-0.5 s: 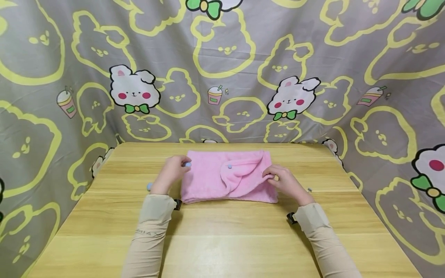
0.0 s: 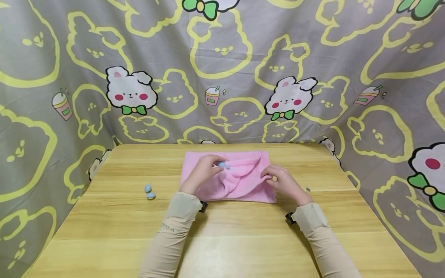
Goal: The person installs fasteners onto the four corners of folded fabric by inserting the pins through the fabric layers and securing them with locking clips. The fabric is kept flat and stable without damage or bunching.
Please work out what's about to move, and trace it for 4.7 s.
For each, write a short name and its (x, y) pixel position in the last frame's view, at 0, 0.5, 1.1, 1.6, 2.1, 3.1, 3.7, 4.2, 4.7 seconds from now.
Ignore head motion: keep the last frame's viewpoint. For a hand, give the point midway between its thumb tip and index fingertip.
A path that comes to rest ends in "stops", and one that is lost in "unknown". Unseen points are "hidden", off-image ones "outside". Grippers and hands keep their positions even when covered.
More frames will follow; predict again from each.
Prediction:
round blue fastener cap: (222, 164) (244, 169) (255, 169) (255, 169) (256, 170) (259, 172) (261, 171) hidden hidden
small blue fastener pin: hidden hidden hidden hidden hidden hidden hidden (258, 169) (237, 162)
left hand: (225, 165) (248, 170) (257, 169) (257, 169) (258, 171) (262, 174) (264, 173) (256, 167) (232, 167)
right hand: (263, 180) (263, 180) (262, 181) (262, 181) (262, 180) (265, 179) (268, 177) (275, 171) (291, 165)

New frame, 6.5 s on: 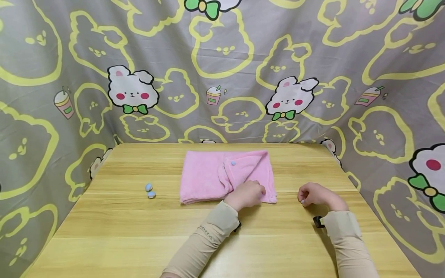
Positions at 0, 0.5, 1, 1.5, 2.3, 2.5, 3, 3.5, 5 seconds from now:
small blue fastener pin: (303, 201) (302, 200) (302, 200) (287, 189) (264, 179) (263, 179) stops
left hand: (263, 201) (262, 197) (261, 195) (260, 182) (253, 171) (253, 171) (255, 173) stops
right hand: (305, 205) (304, 204) (303, 204) (288, 190) (264, 181) (263, 181) (263, 180) (264, 180) (263, 173)

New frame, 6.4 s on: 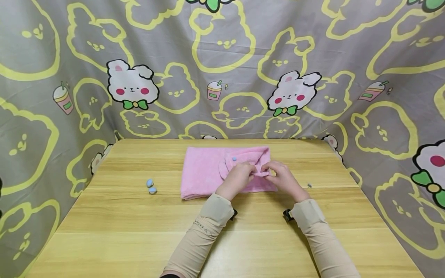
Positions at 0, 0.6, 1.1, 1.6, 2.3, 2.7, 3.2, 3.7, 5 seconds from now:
round blue fastener cap: (149, 183) (149, 183) (149, 183) (149, 183) hidden hidden (150, 182) (150, 181) (220, 160)
left hand: (256, 176) (257, 178) (257, 175) (245, 170) (184, 170) (156, 177) (150, 184) (150, 183) (222, 161)

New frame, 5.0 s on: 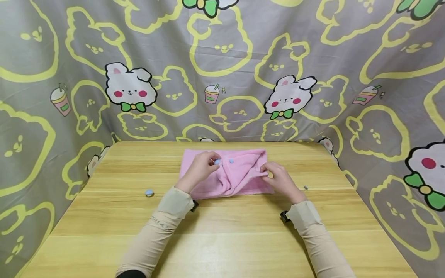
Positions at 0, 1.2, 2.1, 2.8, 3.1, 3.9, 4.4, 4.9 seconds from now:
round blue fastener cap: (217, 162) (251, 164) (254, 165) (255, 169) (257, 169) hidden hidden hidden
small blue fastener pin: hidden hidden hidden hidden hidden (254, 167) (237, 162) (233, 163)
left hand: (219, 163) (255, 163) (256, 164) (258, 169) (262, 173) (252, 164) (232, 161) (226, 165)
right hand: (262, 175) (262, 175) (261, 175) (261, 174) (262, 175) (269, 168) (286, 162) (305, 159)

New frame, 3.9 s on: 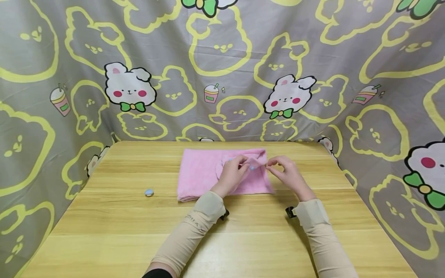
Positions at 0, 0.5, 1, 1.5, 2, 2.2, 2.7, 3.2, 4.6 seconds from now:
small blue fastener pin: (253, 167) (237, 162) (232, 163) stops
small blue fastener pin: (305, 187) (305, 187) (305, 187) (305, 187) (305, 187) (305, 187) (306, 189) (305, 189) (299, 194)
left hand: (251, 163) (231, 161) (226, 165) (227, 159) (246, 167) (252, 170) (256, 175) (259, 183) (258, 188)
right hand: (269, 168) (285, 162) (304, 159) (312, 170) (309, 185) (310, 188) (306, 192) (305, 188) (300, 197)

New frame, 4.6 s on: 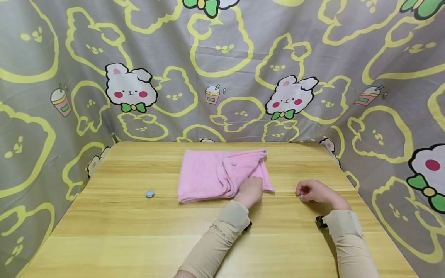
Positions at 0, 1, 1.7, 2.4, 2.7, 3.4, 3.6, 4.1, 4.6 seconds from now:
small blue fastener pin: (301, 196) (288, 191) (268, 181) hidden hidden hidden hidden hidden hidden
left hand: (259, 190) (262, 175) (262, 173) (263, 175) (264, 177) (263, 179) (259, 176) (237, 172) (200, 180)
right hand: (301, 198) (291, 192) (269, 182) (266, 176) stops

